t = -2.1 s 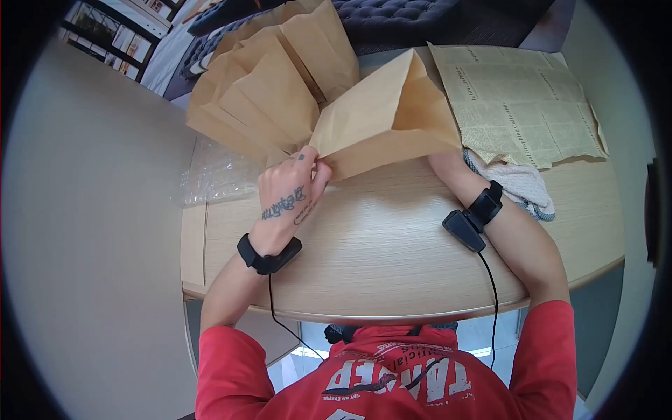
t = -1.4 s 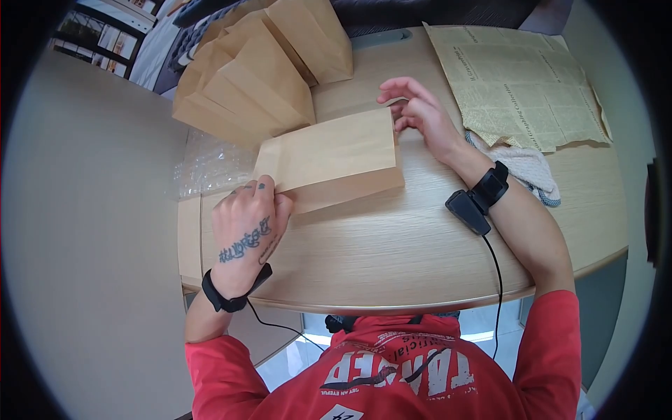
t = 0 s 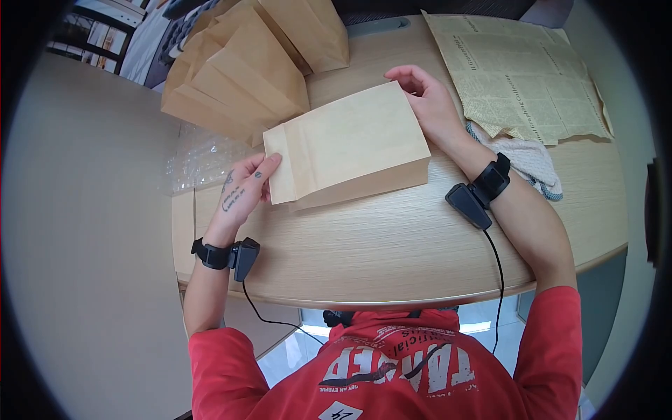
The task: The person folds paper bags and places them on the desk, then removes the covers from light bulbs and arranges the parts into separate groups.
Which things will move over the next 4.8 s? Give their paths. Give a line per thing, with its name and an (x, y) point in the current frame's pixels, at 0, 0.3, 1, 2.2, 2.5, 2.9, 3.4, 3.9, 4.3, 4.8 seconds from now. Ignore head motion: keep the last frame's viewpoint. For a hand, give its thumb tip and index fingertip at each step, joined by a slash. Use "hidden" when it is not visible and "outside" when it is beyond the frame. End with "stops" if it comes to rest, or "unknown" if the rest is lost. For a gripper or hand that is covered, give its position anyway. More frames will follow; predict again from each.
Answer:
brown paper bag: (349, 145) (349, 142) (341, 115) (327, 99) (314, 91) (293, 70) (302, 94) (304, 152) (310, 159) (310, 100)
white light bulb: hidden hidden hidden (422, 104) (415, 106) (413, 106) (429, 105) (405, 113) (405, 113) hidden
left hand: (278, 153)/(278, 177) (274, 152)/(279, 173) (258, 120)/(265, 145) (249, 95)/(253, 128) (240, 90)/(240, 127) (220, 87)/(215, 126) (189, 132)/(182, 144) (239, 144)/(215, 147) (260, 140)/(239, 145) (267, 134)/(207, 88)
right hand: (388, 90)/(386, 78) (392, 87)/(393, 72) (428, 62)/(407, 57) (428, 60)/(413, 55) (426, 62)/(413, 56) (425, 63)/(413, 56) (433, 46)/(422, 35) (339, 138)/(334, 87) (332, 147)/(332, 98) (384, 57)/(376, 41)

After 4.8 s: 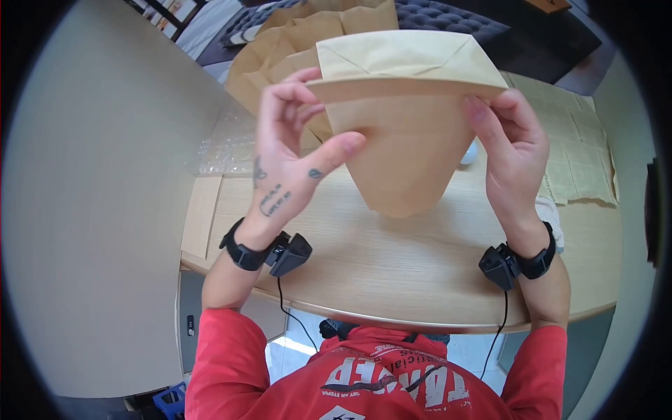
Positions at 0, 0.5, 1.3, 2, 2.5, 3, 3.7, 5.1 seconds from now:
brown paper bag: (404, 126) (391, 137) (383, 183) (390, 157) (371, 155) (369, 167) (333, 164) (201, 211)
left hand: (361, 142)/(311, 84) (350, 136)/(345, 102) (354, 148)/(347, 127) (371, 136)/(359, 103) (327, 101)/(320, 84) (316, 155)/(318, 138) (270, 175)/(271, 164) (195, 242)/(184, 247)
right hand: (466, 111)/(461, 96) (456, 115)/(460, 83) (435, 143)/(426, 125) (424, 125)/(417, 102) (392, 167)/(385, 147) (418, 186)/(420, 171) (432, 122)/(427, 90) (431, 137)/(432, 102)

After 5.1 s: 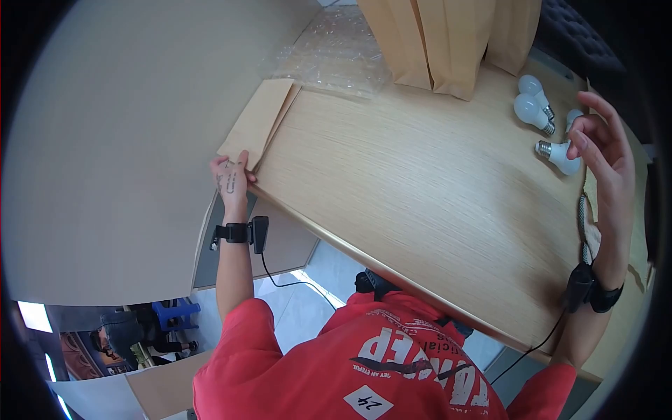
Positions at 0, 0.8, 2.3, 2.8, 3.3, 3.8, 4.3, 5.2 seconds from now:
brown paper bag: (457, 47) (457, 47) (457, 47) (457, 47) (457, 47) (457, 47) (460, 32) (467, 47)
white light bulb: (561, 156) (561, 156) (561, 156) (561, 156) (567, 144) (571, 134) (575, 124) (570, 126)
left hand: (244, 154)/(228, 158) (274, 132)/(270, 112) (273, 131)/(270, 110) (281, 57)/(284, 56) (451, 17)/outside (450, 9)/outside (433, 2)/outside (454, 36)/(436, 11)
right hand: (572, 133)/(574, 97) (564, 131)/(567, 99) (566, 128)/(563, 97) (565, 145)/(558, 119) (556, 165)/(554, 150) (567, 151)/(564, 139) (567, 145)/(565, 134) (572, 143)/(573, 132)

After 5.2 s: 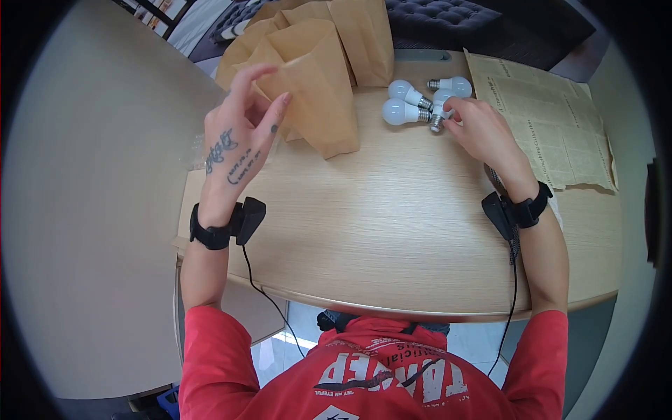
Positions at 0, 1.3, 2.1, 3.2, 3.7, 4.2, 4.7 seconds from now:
brown paper bag: (317, 92) (334, 97) (371, 156) (369, 101) (368, 70) (348, 57) (361, 58)
white light bulb: (441, 107) (440, 111) (457, 85) stops
left hand: (286, 98)/(269, 83) (295, 159)/(293, 157) (314, 175)/(301, 163) (303, 88)/(291, 105) (312, 56)/(301, 71) (286, 48)/(273, 63) (289, 53)/(281, 72)
right hand: (450, 121)/(450, 111) (441, 126)/(443, 116) (452, 130)/(448, 126) (446, 131)/(440, 119) (453, 126)/(454, 101) stops

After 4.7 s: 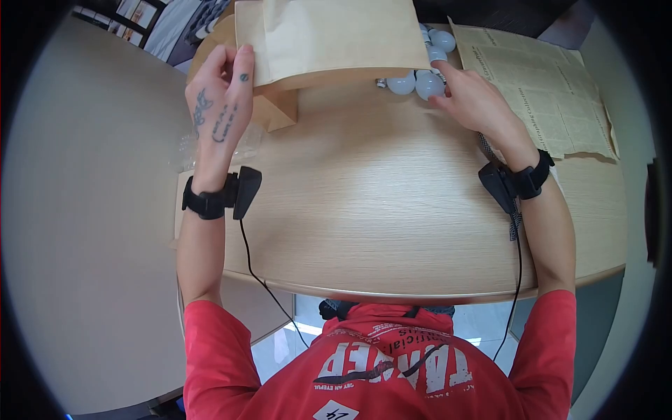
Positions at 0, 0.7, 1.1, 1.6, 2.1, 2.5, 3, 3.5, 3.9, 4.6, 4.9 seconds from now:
brown paper bag: (331, 40) (323, 34) (355, 39) (365, 40) (345, 38) (334, 32) (337, 32) (342, 40) (338, 46) (378, 55) (375, 117)
white light bulb: (429, 85) hidden hidden hidden hidden hidden (414, 89) stops
left hand: (250, 47)/(246, 67) (327, 82)/(332, 85) (372, 102)/(376, 93) (318, 68)/(315, 75) (310, 69)/(320, 75) (297, 68)/(308, 63) (283, 74)/(299, 70) (322, 85)/(312, 68) (317, 75)/(310, 66) (328, 93)/(325, 97) (344, 119)/(341, 107)
right hand: (437, 97)/(440, 70) (372, 85)/(382, 72) (387, 61)/(383, 55) (391, 68)/(383, 55) (380, 82)/(374, 75) (389, 77)/(377, 50) (397, 69)/(385, 56) (389, 66)/(383, 68) (381, 82)/(391, 34) (407, 42)/(426, 22) (381, 85)/(372, 46)

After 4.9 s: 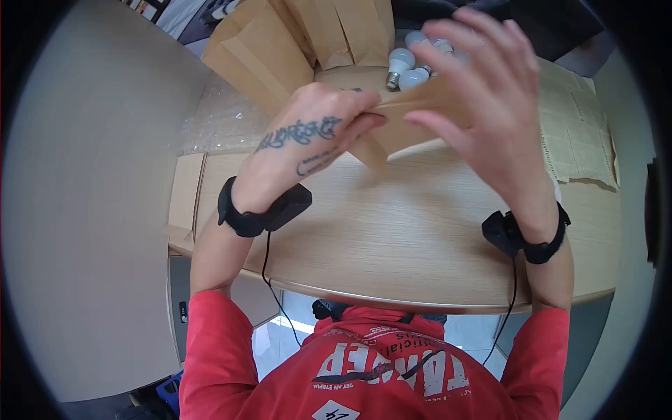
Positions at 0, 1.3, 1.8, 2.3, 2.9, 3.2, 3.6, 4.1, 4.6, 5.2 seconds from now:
brown paper bag: (404, 121) (452, 148) (440, 126) (364, 128) (169, 186) (180, 200) (185, 195) (190, 194) (188, 192) (185, 201)
left hand: (372, 118)/(371, 105) (415, 109)/(404, 107) (387, 76)/(379, 70) (271, 88)/(277, 82) (140, 215)/(131, 217) (156, 229)/(156, 228) (172, 226)/(171, 230) (185, 215)/(184, 196) (192, 214)/(187, 196) (166, 188)/(173, 179)
right hand: (424, 90)/(427, 50) (455, 80)/(450, 72) (439, 95)/(445, 89) (463, 95)/(457, 65) (448, 91)/(444, 66) (448, 91)/(445, 67) (448, 90)/(445, 68) (447, 90)/(446, 68) (449, 85)/(448, 69) (445, 89)/(436, 64)

